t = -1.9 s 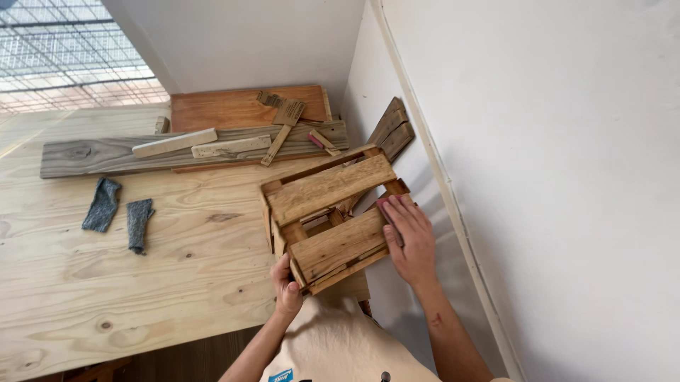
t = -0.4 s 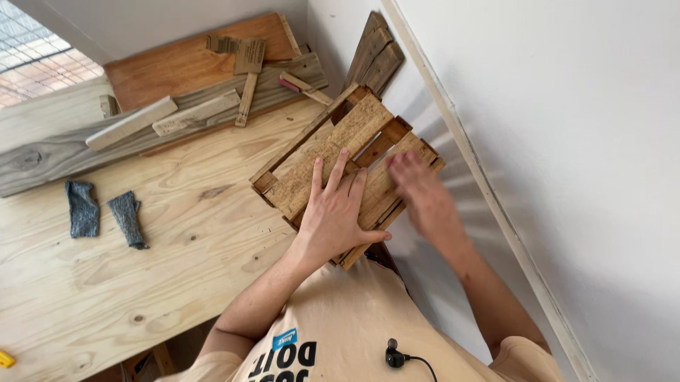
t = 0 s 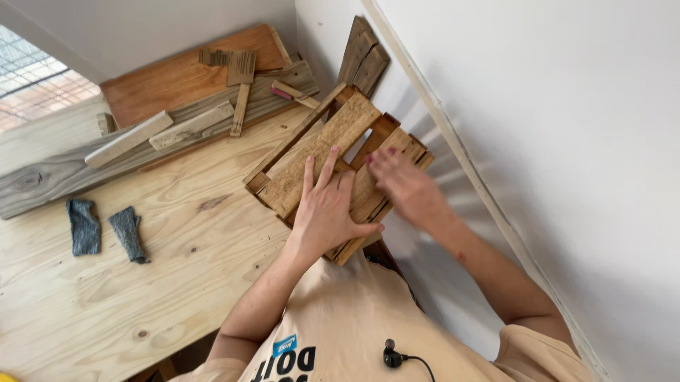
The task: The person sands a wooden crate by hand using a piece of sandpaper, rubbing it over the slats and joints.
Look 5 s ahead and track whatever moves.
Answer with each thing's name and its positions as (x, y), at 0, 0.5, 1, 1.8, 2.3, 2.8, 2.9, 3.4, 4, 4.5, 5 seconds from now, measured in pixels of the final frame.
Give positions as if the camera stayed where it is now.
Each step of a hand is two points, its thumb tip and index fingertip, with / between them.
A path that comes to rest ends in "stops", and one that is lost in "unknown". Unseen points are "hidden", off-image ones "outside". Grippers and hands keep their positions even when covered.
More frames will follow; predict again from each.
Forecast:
pink sandpaper piece: (381, 161) (373, 164) (369, 176) (374, 196) (448, 177) (389, 175) (385, 176) (369, 189) (378, 173) (367, 183) (367, 166)
left hand: (383, 233)/(352, 175) (389, 232)/(351, 182) (390, 231)/(347, 188) (386, 234)/(346, 188) (382, 234)/(370, 179) (378, 229)/(356, 168) (381, 232)/(349, 173) (387, 234)/(348, 191) (385, 231)/(349, 190) (385, 231)/(348, 193) (386, 228)/(346, 198)
right hand: (374, 184)/(365, 163) (379, 189)/(362, 170) (378, 204)/(364, 184) (393, 217)/(375, 200) (474, 170)/(459, 167) (392, 190)/(377, 177) (387, 190)/(370, 171) (374, 204)/(356, 188) (391, 181)/(365, 168) (378, 195)/(356, 188) (376, 180)/(358, 177)

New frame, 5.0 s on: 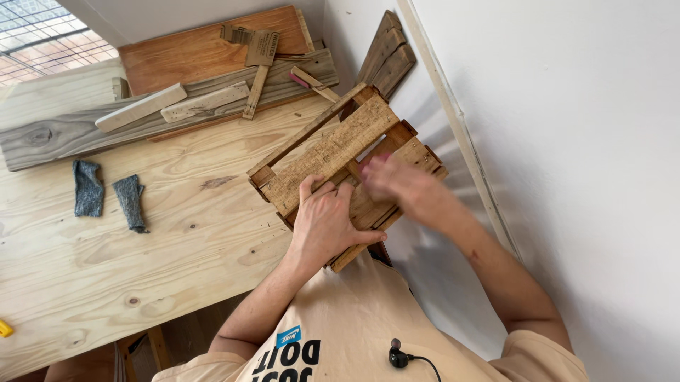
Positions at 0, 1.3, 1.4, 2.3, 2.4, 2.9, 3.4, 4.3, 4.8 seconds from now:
slatted wooden crate: (346, 174) (343, 175) (347, 175) (347, 174) (346, 176) (344, 177) (348, 177) (350, 170) (371, 165)
pink sandpaper piece: (375, 171) (375, 174) (367, 172) (375, 165) (376, 165) (363, 172) (357, 179) (351, 198) (366, 214)
left hand: (386, 238)/(349, 201) (332, 180)/(325, 147) (332, 179)/(325, 147) (334, 181)/(328, 147) (333, 184)/(327, 151) (329, 180)/(322, 147) (332, 182)/(327, 150) (335, 178)/(327, 149) (355, 183)/(347, 147)
right hand: (382, 187)/(365, 181) (378, 191)/(371, 173) (370, 186)/(361, 169) (388, 176)/(372, 166) (393, 179)/(375, 169) (384, 187)/(360, 177) (379, 197)/(355, 185) (361, 215)/(341, 203) (354, 231)/(347, 203)

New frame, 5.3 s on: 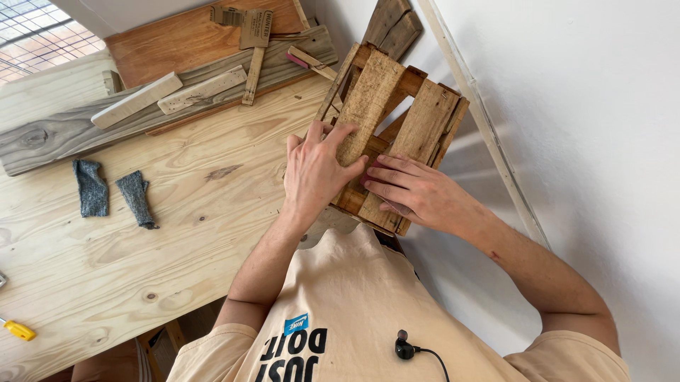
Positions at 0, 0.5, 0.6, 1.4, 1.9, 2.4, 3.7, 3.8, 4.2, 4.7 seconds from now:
slatted wooden crate: (388, 138) (376, 123) (374, 121) (368, 118) (371, 118) (373, 118) (377, 115) (378, 112) (372, 119) (368, 119)
pink sandpaper piece: (382, 186) (390, 170) (380, 172) (359, 171) (357, 174) (364, 163) (377, 144) (365, 162) (364, 160) (400, 120)
left hand: (368, 157)/(356, 128) (358, 142)/(346, 113) (358, 142)/(345, 112) stops
right hand: (376, 207)/(366, 185) (385, 183)/(371, 172) (369, 184)/(357, 170) (369, 199)/(353, 179) (368, 202)/(350, 187) (370, 193)/(352, 174) (382, 165)/(370, 144) (364, 195)/(351, 176) (368, 191)/(348, 175) (410, 159)/(382, 120)

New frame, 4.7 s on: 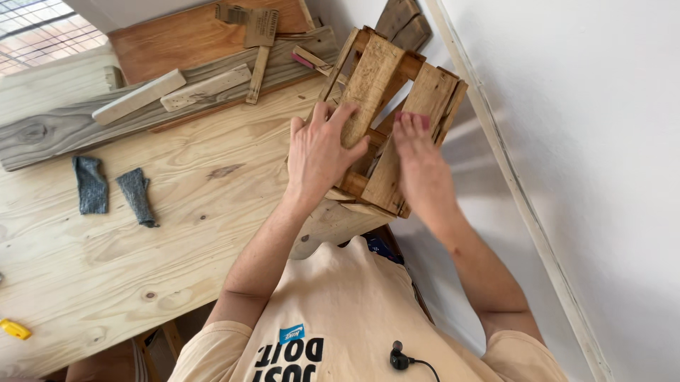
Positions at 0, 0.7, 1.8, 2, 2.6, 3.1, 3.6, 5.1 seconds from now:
slatted wooden crate: (382, 122) (383, 124) (370, 126) (367, 125) stops
pink sandpaper piece: (412, 124) (404, 151) (398, 140) (404, 150) (404, 147) (400, 124) (398, 117) (391, 113)
left hand: (368, 142)/(355, 111) (384, 164)/(397, 138) (388, 165)/(407, 147) (408, 178)/(415, 166) (410, 185)/(422, 153) (395, 157)/(416, 128) (392, 145)/(409, 119) (385, 147)/(404, 121)
right hand: (421, 162)/(395, 123) (415, 161)/(405, 154) (420, 66)/(419, 63) (417, 65)/(415, 64) (410, 66)/(417, 72) (410, 66)/(420, 74) (408, 69)/(418, 77) (417, 64)/(419, 74)

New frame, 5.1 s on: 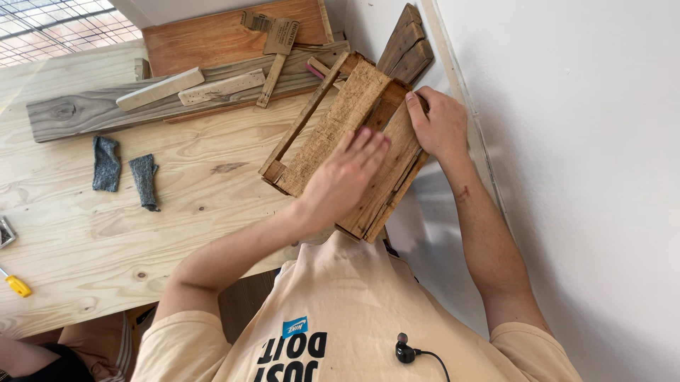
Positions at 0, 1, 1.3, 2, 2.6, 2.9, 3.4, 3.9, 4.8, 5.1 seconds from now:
slatted wooden crate: (352, 145) (356, 149) (359, 148) (382, 154) (375, 164) (385, 177) (384, 174) (375, 180) stops
pink sandpaper piece: (373, 138) (408, 148) (418, 151) (417, 119) (434, 159) (459, 146) (427, 102) (422, 133) (355, 155) (397, 145)
left hand: (363, 170)/(385, 147) (392, 191)/(399, 191) (353, 159)/(350, 126) (380, 229)/(373, 190) (355, 131)/(343, 92) (341, 179)/(310, 150) (355, 205)/(318, 163) (354, 177)/(320, 111) (330, 179)/(322, 118) (331, 178)/(323, 115)
right hand: (408, 94)/(413, 102) (393, 185)/(382, 167) (418, 168)/(407, 152) (414, 136)/(402, 111) (431, 180)/(431, 154) (465, 153)/(456, 132) (444, 119)/(428, 101) (403, 165)/(406, 132) (366, 192)/(343, 159) (394, 181)/(384, 143)

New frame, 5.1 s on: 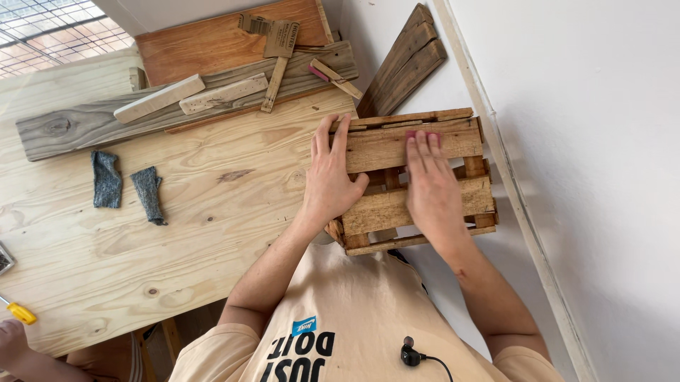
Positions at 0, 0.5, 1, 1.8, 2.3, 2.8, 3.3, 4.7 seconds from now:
pink sandpaper piece: (423, 142) (488, 165) (492, 165) (488, 164) (486, 164) (482, 165) (478, 165) (469, 167)
left hand: (358, 179)/(348, 116) (408, 191)/(413, 144) (435, 196)/(423, 141) (438, 203)/(436, 153) (429, 209)/(430, 161) (426, 210)/(428, 162) (407, 210)/(393, 154) (427, 229)/(426, 176)
right hand: (420, 179)/(409, 141) (505, 176)/(504, 147) (510, 177)/(509, 149) (504, 176)/(504, 147) (500, 175)/(498, 147) (495, 176)/(491, 147) (491, 177)/(488, 149) (477, 176)/(473, 151)

